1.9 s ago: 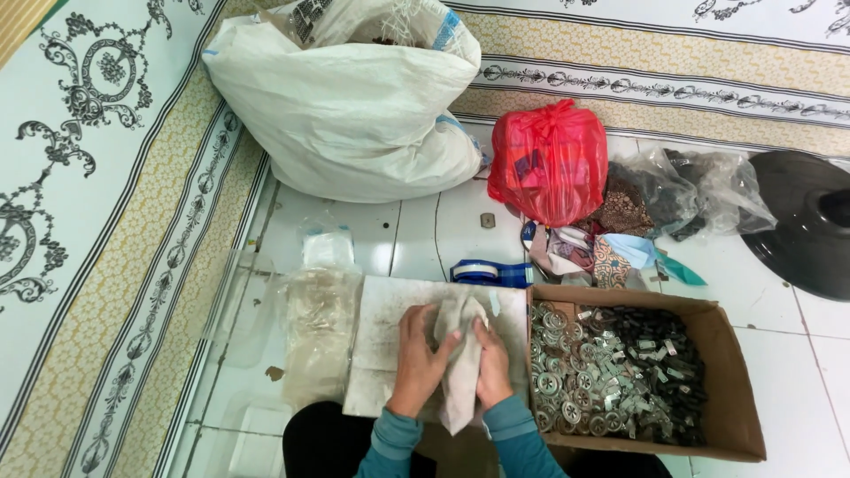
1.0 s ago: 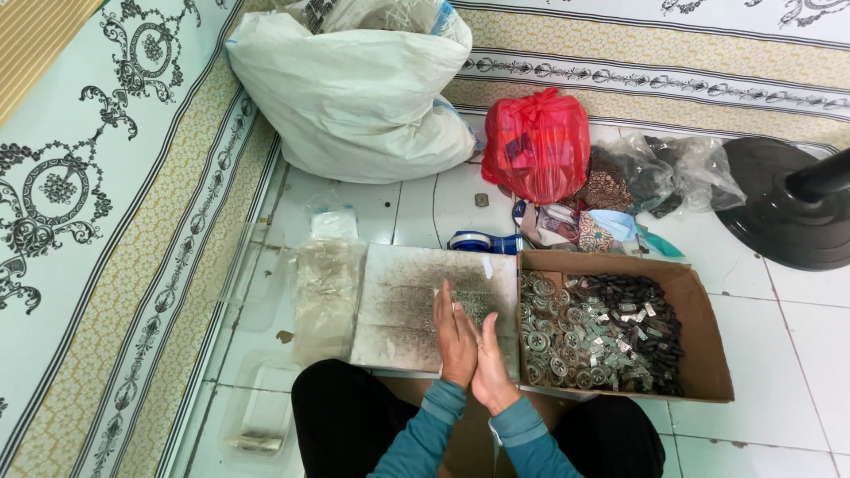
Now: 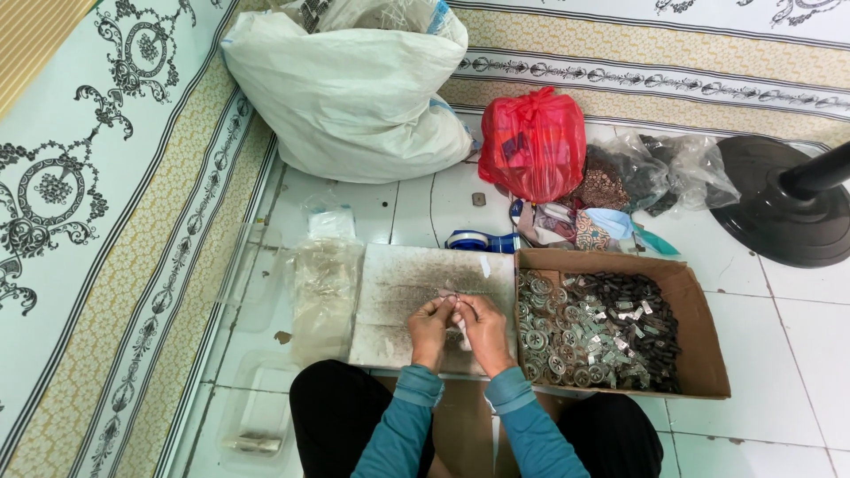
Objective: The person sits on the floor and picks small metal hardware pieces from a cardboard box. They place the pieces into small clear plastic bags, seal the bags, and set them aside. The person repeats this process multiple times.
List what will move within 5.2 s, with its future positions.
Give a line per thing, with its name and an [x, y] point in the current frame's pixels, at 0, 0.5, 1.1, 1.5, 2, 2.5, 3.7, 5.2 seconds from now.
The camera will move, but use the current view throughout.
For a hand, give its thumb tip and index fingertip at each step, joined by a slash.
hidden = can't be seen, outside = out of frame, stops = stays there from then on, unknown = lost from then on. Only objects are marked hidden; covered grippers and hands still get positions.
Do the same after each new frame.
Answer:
off-white cloth rag: [460, 323] [426, 254] [393, 221] [398, 233] stops
round silver metal ring: hidden hidden hidden hidden hidden hidden [491, 290] [464, 294]
left hand: [453, 300]/[453, 304] [390, 228]/[393, 233] [415, 229]/[413, 227] [446, 241]/[445, 230] [546, 334]/[550, 332] [540, 338]/[537, 336] [481, 299]/[487, 289] [524, 318]/[528, 309]
right hand: [458, 305]/[454, 299] [455, 283]/[453, 278] [517, 253]/[481, 252] [549, 289]/[522, 287] [570, 333]/[570, 325] [554, 342]/[556, 333] [504, 299]/[502, 289] [540, 317]/[539, 311]

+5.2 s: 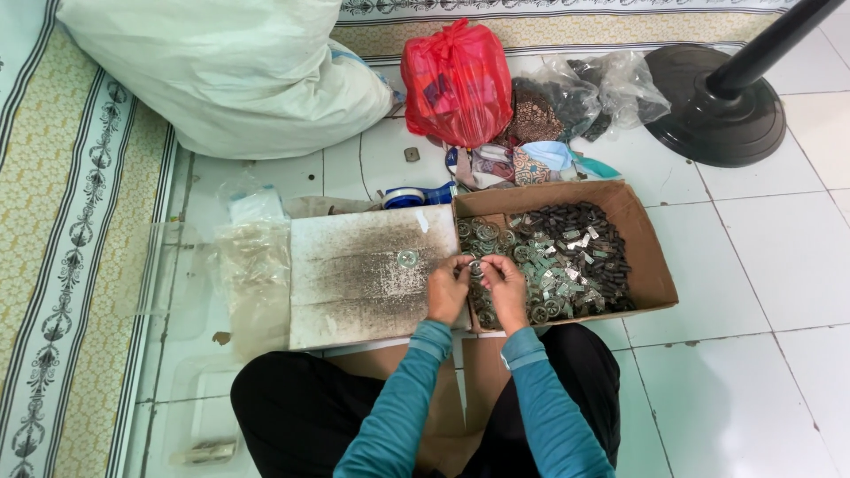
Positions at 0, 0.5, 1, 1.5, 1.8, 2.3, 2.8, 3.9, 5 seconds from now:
round silver metal ring: [475, 270] [400, 271] [397, 273] [397, 273] [397, 273] [397, 273] [397, 273] [397, 273] hidden
round silver metal ring: hidden hidden hidden hidden [489, 270] [425, 266] [413, 265] [413, 265] hidden
round silver metal ring: hidden hidden hidden hidden hidden hidden hidden [490, 273] [433, 255]
left hand: [467, 269]/[470, 260] [395, 279]/[389, 264] [493, 279]/[501, 267] [487, 285]/[485, 275] [482, 271]/[481, 257] [426, 272]/[421, 267] [458, 273]/[465, 262] [474, 271]/[476, 271] [441, 266]/[443, 254]
right hand: [482, 264]/[481, 259] [413, 263]/[409, 255] [499, 277]/[497, 268] [498, 286]/[503, 274] [496, 273]/[496, 270] [435, 263]/[436, 258] [476, 261]/[473, 254] [493, 272]/[493, 272] [478, 258]/[476, 253]

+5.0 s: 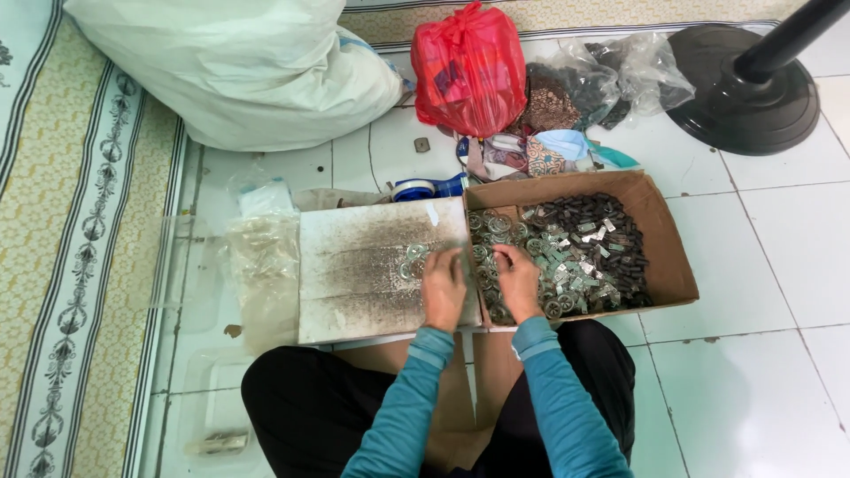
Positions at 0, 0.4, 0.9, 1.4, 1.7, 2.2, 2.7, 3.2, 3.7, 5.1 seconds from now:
round silver metal ring: [449, 248] [421, 266] [421, 266] [421, 266] [421, 266] hidden hidden hidden hidden hidden
round silver metal ring: hidden hidden hidden [509, 260] [476, 264] [423, 262] [416, 266] [416, 266] [416, 266] hidden
round silver metal ring: hidden hidden hidden hidden hidden hidden hidden hidden [492, 260] [416, 265]
left hand: [457, 259]/[461, 247] [497, 269]/[498, 264] [492, 267]/[492, 273] [502, 269]/[505, 259] [472, 270]/[472, 264] [423, 271]/[424, 256] [495, 277]/[499, 279] [498, 270]/[501, 274] [490, 265]/[491, 262] [501, 276]/[500, 276]
right hand: [496, 252]/[494, 246] [517, 271]/[507, 248] [506, 277]/[502, 261] [511, 265]/[512, 255] [472, 268]/[476, 257] [468, 259]/[466, 250] [514, 278]/[508, 265] [517, 274]/[512, 263] [499, 260]/[497, 252] [508, 272]/[507, 263]

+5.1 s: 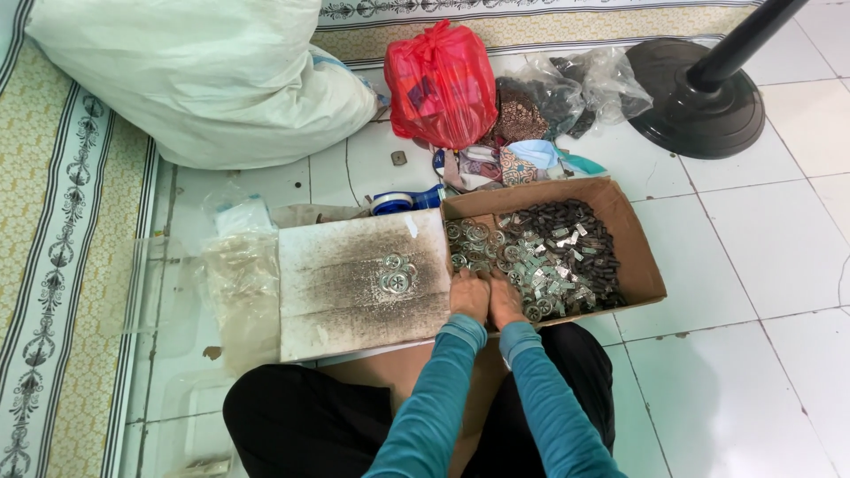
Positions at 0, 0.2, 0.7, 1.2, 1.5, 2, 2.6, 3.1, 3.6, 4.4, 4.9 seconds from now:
round silver metal ring: hidden hidden [476, 275] [388, 277] [402, 275] [393, 284] [393, 284] [393, 284] [393, 284] hidden hidden
round silver metal ring: hidden hidden hidden hidden hidden hidden hidden hidden [491, 287] [429, 283] [395, 294]
left hand: [478, 290]/[478, 289] [477, 287]/[476, 288] [473, 280]/[477, 269] [383, 281]/[380, 270] [396, 281]/[398, 267] [481, 306]/[481, 302] [478, 305]/[477, 305] [478, 295]/[480, 287] [480, 296]/[480, 286] [428, 289]/[421, 286] [384, 303]/[383, 293]
right hand: [485, 286]/[484, 277] [487, 285]/[482, 275] [479, 274]/[477, 272] [386, 273]/[388, 268] [429, 264]/[429, 259] [486, 297]/[486, 288] [490, 287]/[486, 285] [496, 293]/[497, 291] [495, 290]/[496, 285] [433, 282]/[434, 275] [401, 286]/[398, 281]

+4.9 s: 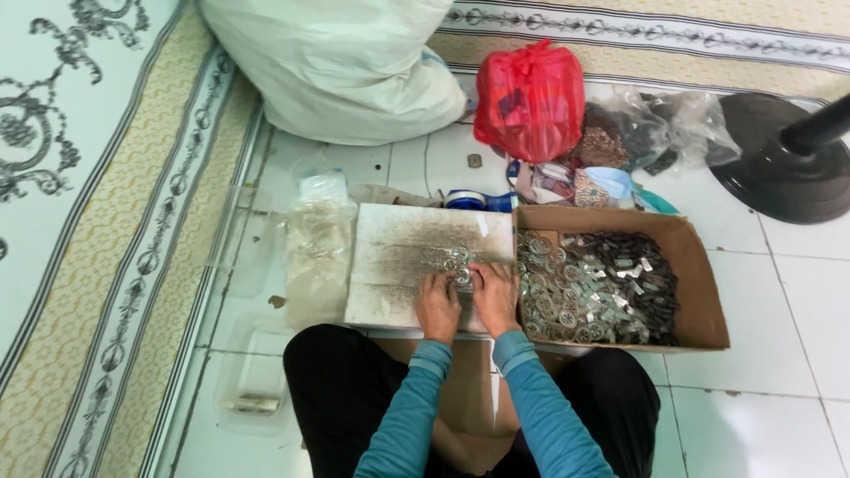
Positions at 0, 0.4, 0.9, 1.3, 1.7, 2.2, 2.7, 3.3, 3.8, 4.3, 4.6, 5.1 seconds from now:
small clear plastic bag: hidden hidden [318, 278] [319, 272] [337, 226] [385, 248] [388, 265] [396, 271] [374, 273] [377, 275] stops
round silver metal ring: [462, 279] [455, 277] [455, 277] [455, 277] [455, 277] hidden hidden hidden [449, 269] [443, 272] stops
left hand: [451, 285]/[453, 275] [348, 276]/[356, 267] [313, 284]/[287, 273] [299, 273]/[299, 271] [308, 234]/[308, 231] [345, 247]/[332, 238] [421, 287]/[412, 269] [401, 283]/[404, 267] [413, 264]/[420, 259] [430, 261]/[438, 253] [434, 262]/[439, 251] [431, 276]/[437, 266]
right hand: [472, 272]/[470, 267] [368, 268]/[360, 262] [327, 269]/[324, 265] [331, 262]/[324, 256] [366, 268]/[367, 256] [406, 263]/[408, 265] [423, 291]/[425, 293] [438, 278]/[436, 277] [446, 274]/[450, 260] [449, 270]/[461, 252] [449, 276]/[454, 262] [443, 271]/[443, 256]

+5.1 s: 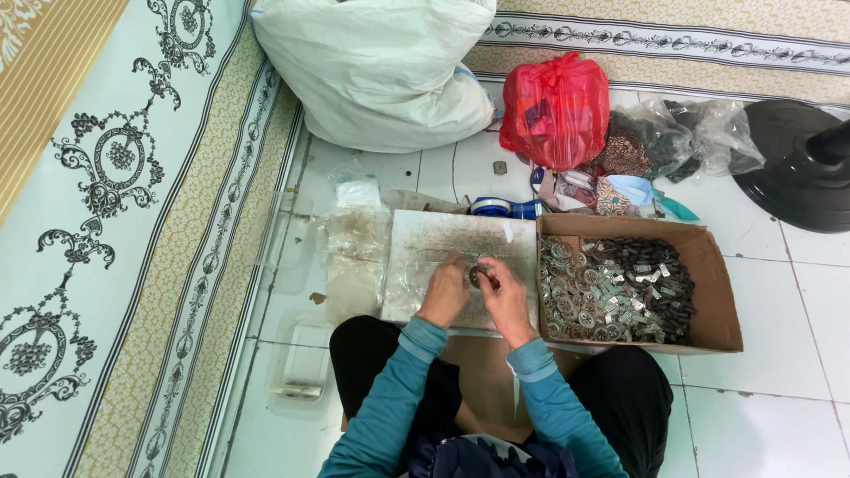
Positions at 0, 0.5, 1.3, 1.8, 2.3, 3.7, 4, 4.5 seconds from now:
small clear plastic bag: [420, 281] [454, 269] [468, 298] [472, 287] [456, 284] [469, 285] [485, 289] [475, 289]
round silver metal ring: hidden [509, 271] [495, 273] [486, 273] hidden hidden hidden hidden
round silver metal ring: hidden hidden hidden hidden [495, 279] [511, 279] [512, 276] [489, 271]
left hand: [466, 279]/[471, 270] [443, 270]/[446, 244] [461, 287]/[465, 270] [458, 282]/[463, 262] [430, 284]/[443, 250] [443, 292]/[451, 254] [472, 283]/[477, 259] [465, 282]/[468, 261]
right hand: [478, 276]/[478, 262] [509, 267]/[507, 258] [499, 277]/[501, 273] [493, 276]/[490, 269] [493, 283]/[497, 267] [506, 282]/[513, 269] [512, 277]/[514, 271] [495, 270]/[493, 260]

